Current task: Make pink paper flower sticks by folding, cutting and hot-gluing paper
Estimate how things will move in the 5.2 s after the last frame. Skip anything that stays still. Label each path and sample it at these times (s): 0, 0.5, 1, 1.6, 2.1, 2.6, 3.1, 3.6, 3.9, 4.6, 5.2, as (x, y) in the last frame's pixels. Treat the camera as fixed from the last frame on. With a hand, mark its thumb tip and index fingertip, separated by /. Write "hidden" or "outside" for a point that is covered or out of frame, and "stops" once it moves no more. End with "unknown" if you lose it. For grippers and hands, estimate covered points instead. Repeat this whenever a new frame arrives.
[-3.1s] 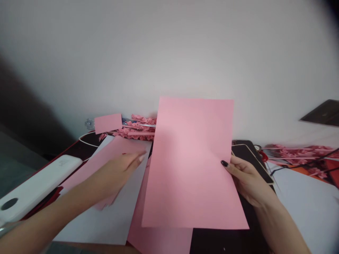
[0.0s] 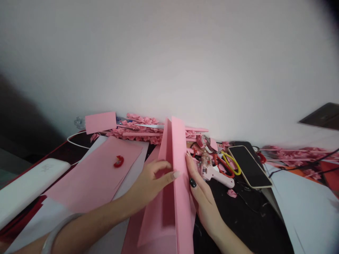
stack of large pink paper sheets: (174, 183) (173, 184) (178, 186) (178, 178) (177, 181) (172, 185) (172, 185) (179, 186) (180, 187) (182, 190) (183, 190)
left hand: (177, 171)/(173, 178) (180, 175)/(176, 176) (171, 169)/(167, 176) (158, 163)/(155, 171) (163, 165)/(161, 171) (172, 166)/(166, 179) (173, 168)/(172, 175) (168, 167)/(161, 177) (173, 168)/(170, 178) (185, 177)/(185, 179) (174, 171)/(175, 175)
right hand: (190, 180)/(190, 157) (189, 183)/(187, 159) (203, 170)/(192, 160) (204, 167)/(195, 161) (209, 165)/(192, 158) (180, 181)/(186, 156) (187, 177)/(189, 156) (209, 167)/(191, 167) (204, 168)/(192, 164) (194, 174)/(191, 161) (212, 165)/(196, 166)

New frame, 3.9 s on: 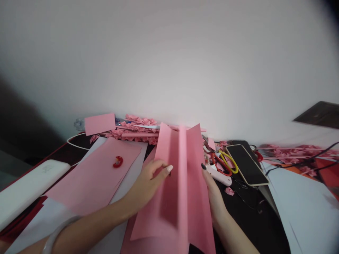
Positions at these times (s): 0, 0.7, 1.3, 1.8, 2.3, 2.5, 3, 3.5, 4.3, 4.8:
stack of large pink paper sheets: (177, 185) (179, 187) (180, 188) (174, 170) (187, 134) (186, 143) (186, 192) (180, 195) (161, 203) (97, 210)
stack of small pink paper sheets: (99, 174) (99, 174) (99, 174) (99, 174) (99, 174) (99, 174) (95, 172) (93, 171) (90, 161) (90, 160)
small red curved cutter: (118, 162) (118, 162) (118, 162) (118, 162) (118, 162) (118, 162) (118, 162) (117, 161) (114, 155) (106, 148)
left hand: (170, 166)/(168, 176) (182, 175)/(182, 177) (171, 169)/(173, 173) (154, 156)/(153, 141) (158, 150)/(161, 156) unknown
right hand: (200, 166)/(189, 162) (190, 171)/(188, 159) (208, 163)/(193, 164) (200, 163)/(194, 157) (202, 155)/(201, 145) (203, 158)/(201, 150) (210, 177)/(200, 170) (204, 180)/(193, 179) (181, 187)/(174, 187) (127, 187)/(124, 197)

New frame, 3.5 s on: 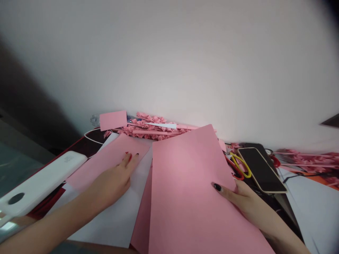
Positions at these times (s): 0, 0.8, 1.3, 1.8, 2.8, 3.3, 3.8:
stack of large pink paper sheets: (191, 194) (170, 198) (111, 199) (102, 218) stops
small pink paper sheet: hidden hidden hidden hidden (136, 174) (130, 172) (156, 161)
stack of small pink paper sheets: (108, 164) (105, 155) (106, 154) (109, 166) hidden hidden (107, 183)
small red curved cutter: (129, 157) (126, 150) (120, 144) (130, 157) hidden hidden hidden
left hand: (124, 177)/(137, 157) (111, 163)/(129, 151) (114, 159)/(126, 145) (126, 174)/(134, 163) unknown
right hand: (217, 181)/(204, 180) (192, 187)/(184, 186) (138, 182)/(136, 191) (160, 181)/(168, 196) (158, 157)/(155, 159) (144, 153)/(145, 151) (180, 139)/(179, 141)

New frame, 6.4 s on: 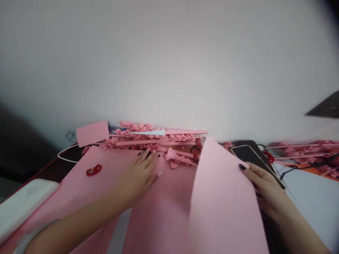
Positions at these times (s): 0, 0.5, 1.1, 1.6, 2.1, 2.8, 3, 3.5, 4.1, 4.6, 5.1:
small pink paper sheet: (225, 205) (178, 212) (169, 212) (168, 221) (169, 222) (168, 223) (168, 223) stops
left hand: (160, 174)/(162, 158) (158, 168)/(163, 165) (157, 173)/(165, 167) (156, 182)/(167, 181) (159, 184)/(171, 180) (158, 187)/(173, 183) (158, 188)/(172, 184) (159, 188)/(172, 185) (157, 188)/(170, 182) (160, 196)/(171, 181) (159, 196)/(171, 181)
right hand: (237, 167)/(238, 171) (194, 171)/(187, 172) (194, 179)/(183, 175) (185, 186)/(175, 178) (187, 186)/(175, 175) (186, 188)/(175, 178) (186, 188)/(175, 178) (186, 188)/(174, 179) (183, 190)/(173, 178) (178, 195)/(174, 176) (178, 194)/(175, 174)

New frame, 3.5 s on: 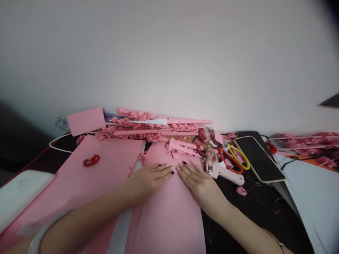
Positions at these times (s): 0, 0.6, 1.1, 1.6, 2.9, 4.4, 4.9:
small pink paper sheet: (172, 213) (172, 214) (171, 214) (171, 215) (171, 214) (174, 231) (175, 231)
left hand: (161, 179)/(174, 176) (159, 179)/(173, 173) (162, 186)/(174, 172) (162, 186)/(173, 172) (151, 174)/(152, 176) (159, 172)/(161, 175) (160, 176)/(165, 176)
right hand: (190, 179)/(177, 170) (186, 181)/(176, 169) (181, 185)/(177, 167) (181, 185)/(178, 165) (199, 173)/(196, 171) (189, 177)/(187, 178) (190, 182)/(179, 175)

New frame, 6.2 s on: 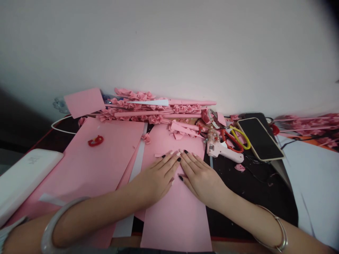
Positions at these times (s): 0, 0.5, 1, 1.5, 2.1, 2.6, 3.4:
left hand: (172, 177)/(181, 161) (172, 178)/(179, 161) (161, 165)/(160, 155) (162, 154)/(165, 156) (158, 161)/(164, 164) (168, 174)/(177, 159) (159, 154)/(161, 162)
right hand: (183, 174)/(179, 159) (183, 173)/(179, 157) (198, 164)/(197, 160) (196, 158)/(192, 158) (193, 166)/(188, 164) (183, 173)/(180, 160) (196, 162)/(197, 166)

